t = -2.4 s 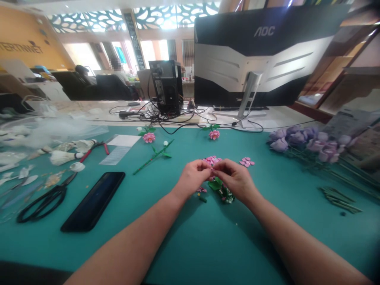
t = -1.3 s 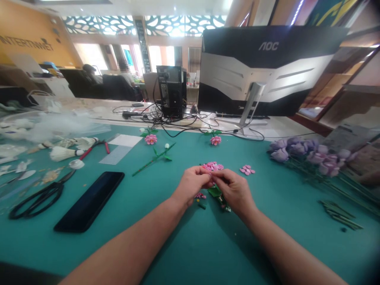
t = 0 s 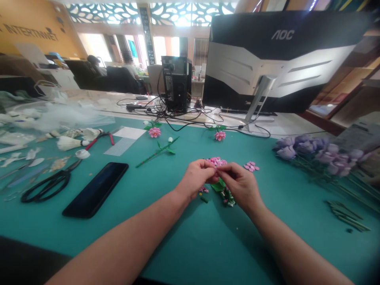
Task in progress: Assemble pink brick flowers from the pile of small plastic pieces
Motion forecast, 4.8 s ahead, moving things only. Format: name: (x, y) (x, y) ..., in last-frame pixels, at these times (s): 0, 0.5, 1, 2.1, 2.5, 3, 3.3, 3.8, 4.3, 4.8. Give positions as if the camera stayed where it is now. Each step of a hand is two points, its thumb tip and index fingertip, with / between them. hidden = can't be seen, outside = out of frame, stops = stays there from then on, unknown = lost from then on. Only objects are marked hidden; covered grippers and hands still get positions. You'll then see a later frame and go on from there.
small pink brick petal assembly: (216, 170) (217, 168) (208, 162) (206, 160) (205, 157) (206, 157) (208, 159) (212, 164) (217, 168) (218, 167)
left hand: (217, 172)/(215, 169) (216, 170)/(214, 169) (208, 164)/(210, 160) (206, 160)/(207, 157) (206, 158)/(207, 155) (206, 159)/(207, 156) (208, 160)/(208, 157) (215, 166)/(213, 162) (219, 168)/(217, 166) (219, 169)/(218, 167)
right hand: (220, 172)/(217, 171) (221, 170)/(218, 167) (222, 171)/(218, 170) (210, 184)/(204, 183) (214, 182)/(207, 178) (210, 183)/(210, 185) (211, 179)/(211, 182) (220, 169)/(222, 168) (218, 170)/(220, 169) (220, 170)/(219, 169)

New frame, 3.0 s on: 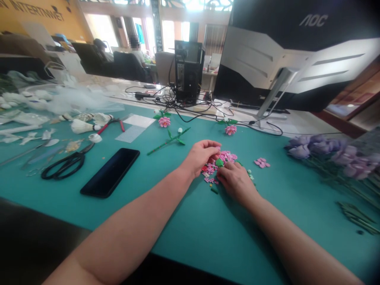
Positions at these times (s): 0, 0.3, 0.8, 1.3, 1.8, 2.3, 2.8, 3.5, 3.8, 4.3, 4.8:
small pink brick petal assembly: (219, 148) (221, 150) (225, 155) (230, 160) (231, 159) (231, 162) (232, 161) (232, 162) (230, 162) stops
left hand: (220, 150)/(221, 147) (221, 151)/(221, 149) (228, 157)/(226, 154) (232, 159)/(229, 158) (232, 160)/(231, 159) (232, 161)/(232, 160) (232, 162)/(234, 161) (233, 163)/(235, 163) (232, 163)/(233, 162) (233, 163)/(233, 163) (231, 161)/(231, 158)
right hand: (220, 175)/(219, 177) (222, 171)/(221, 174) (234, 161)/(235, 160) (232, 161)/(233, 161) (234, 161)/(232, 161) (233, 164)/(233, 165) (233, 163)/(234, 164) (233, 163)/(233, 165) (232, 162)/(230, 165) (231, 162)/(231, 167) (235, 160)/(232, 168)

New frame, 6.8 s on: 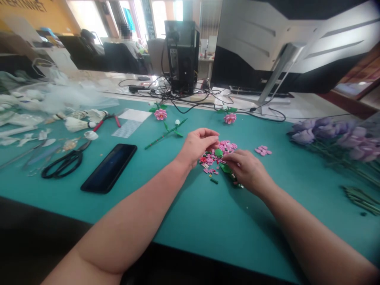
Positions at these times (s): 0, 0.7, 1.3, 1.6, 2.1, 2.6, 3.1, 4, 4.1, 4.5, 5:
small pink brick petal assembly: (217, 139) (218, 138) (221, 140) (224, 143) (232, 148) (232, 149) (232, 150) (272, 148) (272, 151) (270, 151) (268, 151)
left hand: (218, 138)/(218, 136) (219, 138)/(217, 136) (221, 140)/(217, 138) (224, 143)/(223, 142) (232, 149)/(231, 147) (234, 151)/(232, 149) (234, 151)/(232, 151) (222, 137)/(218, 143) stops
right hand: (229, 160)/(223, 160) (216, 171)/(218, 173) (227, 161)/(221, 160) (238, 146)/(234, 148) (234, 148)/(235, 149) (233, 150)/(235, 150) (233, 151)/(234, 152) (273, 148)/(270, 148) (274, 152)/(271, 151) (273, 153)/(271, 150) (273, 151)/(264, 148)

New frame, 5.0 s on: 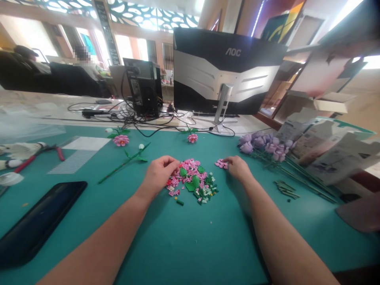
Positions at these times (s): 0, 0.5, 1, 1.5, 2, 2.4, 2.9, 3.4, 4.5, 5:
small pink brick petal assembly: hidden hidden hidden hidden hidden (184, 170) (187, 169) (179, 163) stops
left hand: (180, 162)/(178, 167) (179, 160)/(178, 166) (176, 158)/(177, 169) (174, 167)/(181, 162) (174, 171)/(181, 171) (181, 173)/(188, 171) (187, 169)/(188, 172) (180, 163)/(181, 166) stops
right hand: (230, 164)/(223, 162) (231, 158)/(225, 155) (199, 175)/(193, 175) (209, 178)/(206, 181) (204, 186)/(204, 188) (203, 180)/(203, 180) (193, 177)/(191, 176) (188, 188)/(185, 185) (187, 189)/(188, 189) (187, 189)/(187, 189)

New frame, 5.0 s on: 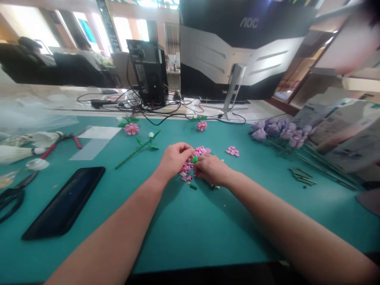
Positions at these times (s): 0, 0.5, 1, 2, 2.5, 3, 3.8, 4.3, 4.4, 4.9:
small pink brick petal assembly: (192, 150) (193, 153) (199, 155) (201, 157) (202, 158) (203, 158) (202, 159) (201, 157) (199, 157) (196, 154)
left hand: (194, 151)/(194, 154) (195, 151)/(193, 156) (202, 155)/(200, 160) (202, 157)/(204, 162) (203, 158)/(206, 161) (203, 159)/(206, 161) (203, 157)/(204, 162) (203, 157)/(203, 162) (203, 157)/(203, 161) (197, 155)/(197, 157)
right hand: (198, 175)/(199, 175) (202, 169)/(198, 171) (202, 159)/(200, 160) (204, 159)/(203, 158) (204, 159)/(205, 158) (203, 160)/(206, 158) (206, 159)/(201, 157) (205, 159)/(200, 159) (205, 158)/(200, 158) (207, 160)/(203, 160)

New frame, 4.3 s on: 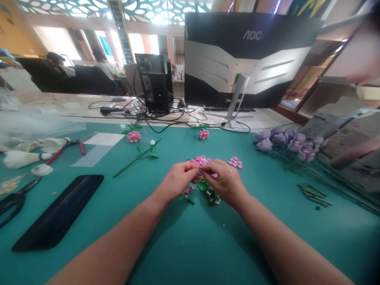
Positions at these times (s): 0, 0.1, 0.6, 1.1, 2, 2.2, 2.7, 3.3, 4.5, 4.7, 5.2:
small pink brick petal assembly: (200, 169) (198, 170) (195, 166) (191, 164) (191, 163) (191, 163) (194, 167) (198, 170) stops
left hand: (201, 170)/(202, 175) (201, 170)/(202, 174) (195, 167)/(196, 169) (192, 164)/(194, 164) (193, 162)/(192, 163) (193, 161)/(192, 164) (195, 167)/(194, 166) stops
right hand: (204, 172)/(199, 172) (204, 171)/(199, 171) (207, 172)/(203, 172) (194, 188)/(195, 189) (195, 182)/(194, 183) (196, 178)/(194, 181) (200, 172)/(201, 170) (198, 171)/(202, 171) (204, 167)/(202, 164) (206, 165)/(202, 165) (201, 170)/(204, 169)

